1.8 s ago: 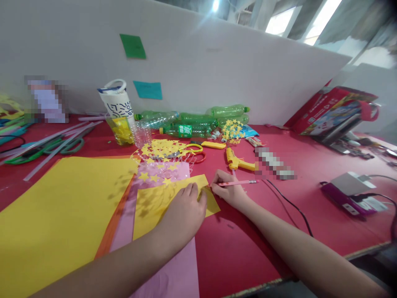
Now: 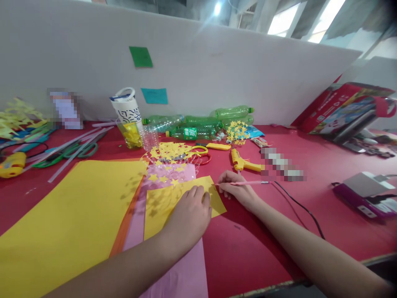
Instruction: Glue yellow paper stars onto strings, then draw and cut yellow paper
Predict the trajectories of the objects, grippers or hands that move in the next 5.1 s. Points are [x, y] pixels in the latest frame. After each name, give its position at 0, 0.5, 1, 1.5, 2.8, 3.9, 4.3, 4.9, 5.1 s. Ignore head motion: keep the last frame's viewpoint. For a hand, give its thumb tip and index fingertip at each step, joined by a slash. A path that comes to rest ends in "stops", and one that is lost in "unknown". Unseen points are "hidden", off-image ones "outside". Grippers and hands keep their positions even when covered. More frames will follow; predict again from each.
pink pencil: [241, 183] [241, 187] [232, 191] [238, 178] [240, 183] stops
left hand: [210, 205]/[209, 199] [209, 208]/[208, 206] [208, 208]/[209, 199] [210, 208]/[209, 198] [202, 207]/[208, 195] stops
right hand: [220, 185]/[221, 184] [219, 187]/[220, 186] [218, 189]/[213, 186] [226, 175]/[223, 172] [220, 191]/[223, 191] stops

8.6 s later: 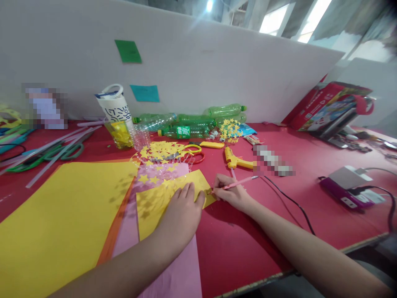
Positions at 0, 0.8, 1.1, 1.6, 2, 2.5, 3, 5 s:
pink pencil: [234, 184] [236, 183] [236, 185] [236, 188] [233, 182] [222, 195] [239, 204] hidden
small yellow paper sheet: [171, 200] [171, 200] [171, 200] [171, 200] [171, 200] [178, 207] [198, 235] [209, 177]
red and yellow scissors: [187, 151] [187, 151] [187, 151] [187, 151] [187, 151] [187, 151] [187, 151] [248, 147]
left hand: [195, 205]/[201, 193] [195, 205]/[201, 193] [195, 205]/[201, 193] [195, 205]/[201, 194] [198, 204]/[202, 198] [207, 213]/[212, 196] [195, 206]/[200, 197] [188, 171]/[181, 159]
right hand: [215, 192]/[219, 192] [219, 189]/[220, 190] [217, 191]/[220, 192] [215, 195]/[220, 196] [216, 178]/[213, 178] [214, 186]/[209, 182] [225, 183]/[219, 184] [235, 167]/[230, 163]

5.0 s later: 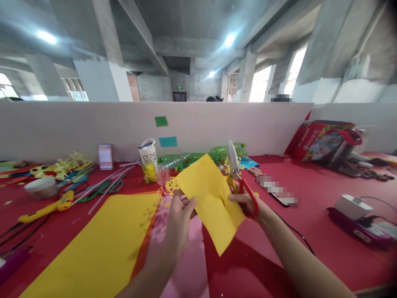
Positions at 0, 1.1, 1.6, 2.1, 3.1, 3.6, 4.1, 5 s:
small yellow paper sheet: [211, 200] [186, 154] [191, 164] [196, 175] [195, 161] [203, 160] [212, 167] [200, 177]
red and yellow scissors: [239, 180] [235, 187] [225, 210] [234, 198] [218, 207] [222, 203] stops
left hand: [198, 197]/[194, 189] [187, 169]/[183, 166] unknown
right hand: [229, 195]/[227, 192] [231, 197]/[234, 197] [214, 212]/[225, 223] [235, 196]/[230, 220] [218, 212]/[219, 226] [218, 202]/[219, 221] [217, 200]/[220, 218] [216, 200]/[219, 217]

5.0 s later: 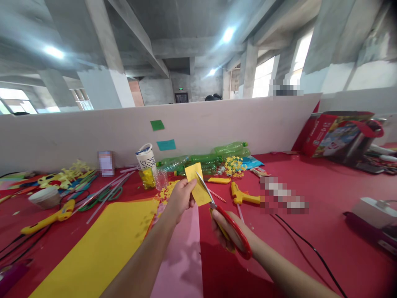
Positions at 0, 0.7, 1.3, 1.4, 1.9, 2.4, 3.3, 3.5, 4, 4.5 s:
small yellow paper sheet: [198, 182] [202, 187] [203, 206] stops
red and yellow scissors: [218, 212] [222, 205] [217, 214] [217, 213] [219, 206] [222, 201] [219, 207] [224, 206] [220, 210] [226, 201]
yellow paper strip: hidden hidden [191, 196] [196, 196] [202, 195] [203, 194] [204, 260] [199, 244] [199, 248] [160, 201]
left hand: [199, 179]/[197, 188] [204, 183]/[203, 191] [193, 174]/[191, 183] [194, 175]/[192, 183] [197, 175]/[197, 183] [199, 177]/[197, 186] [213, 228]/[213, 238] [210, 229]/[212, 235] [207, 231]/[208, 239] [161, 190]/[159, 190]
right hand: [211, 209]/[215, 228] [213, 204]/[217, 223] [209, 214]/[219, 228] [211, 211]/[216, 228] [216, 205]/[218, 229] [220, 195]/[220, 218] [214, 227]/[215, 227] [213, 223]/[217, 224] [212, 225]/[215, 226] [216, 211]/[221, 216]

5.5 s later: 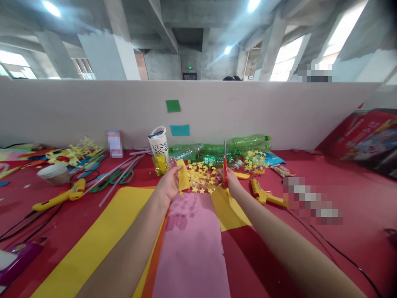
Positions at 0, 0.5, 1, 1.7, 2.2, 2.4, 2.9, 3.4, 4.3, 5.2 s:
red and yellow scissors: [226, 169] [230, 170] [234, 171] [228, 175] [222, 174] [229, 171] [251, 167] [243, 204] [234, 217] [231, 233]
yellow paper strip: [183, 175] [182, 178] [178, 188] [183, 186] [188, 185] [188, 184] [184, 184] [214, 240] [193, 212] [197, 217]
clear cut bottle with yellow stars: [197, 176] [200, 180] [198, 187] [200, 177] [203, 177] [204, 174] [201, 174] [196, 176] stops
left hand: [184, 167]/[186, 167] [184, 170]/[185, 170] [181, 182]/[181, 180] [184, 175]/[186, 175] [190, 176]/[189, 175] [191, 175]/[190, 174] [188, 174]/[185, 174] unknown

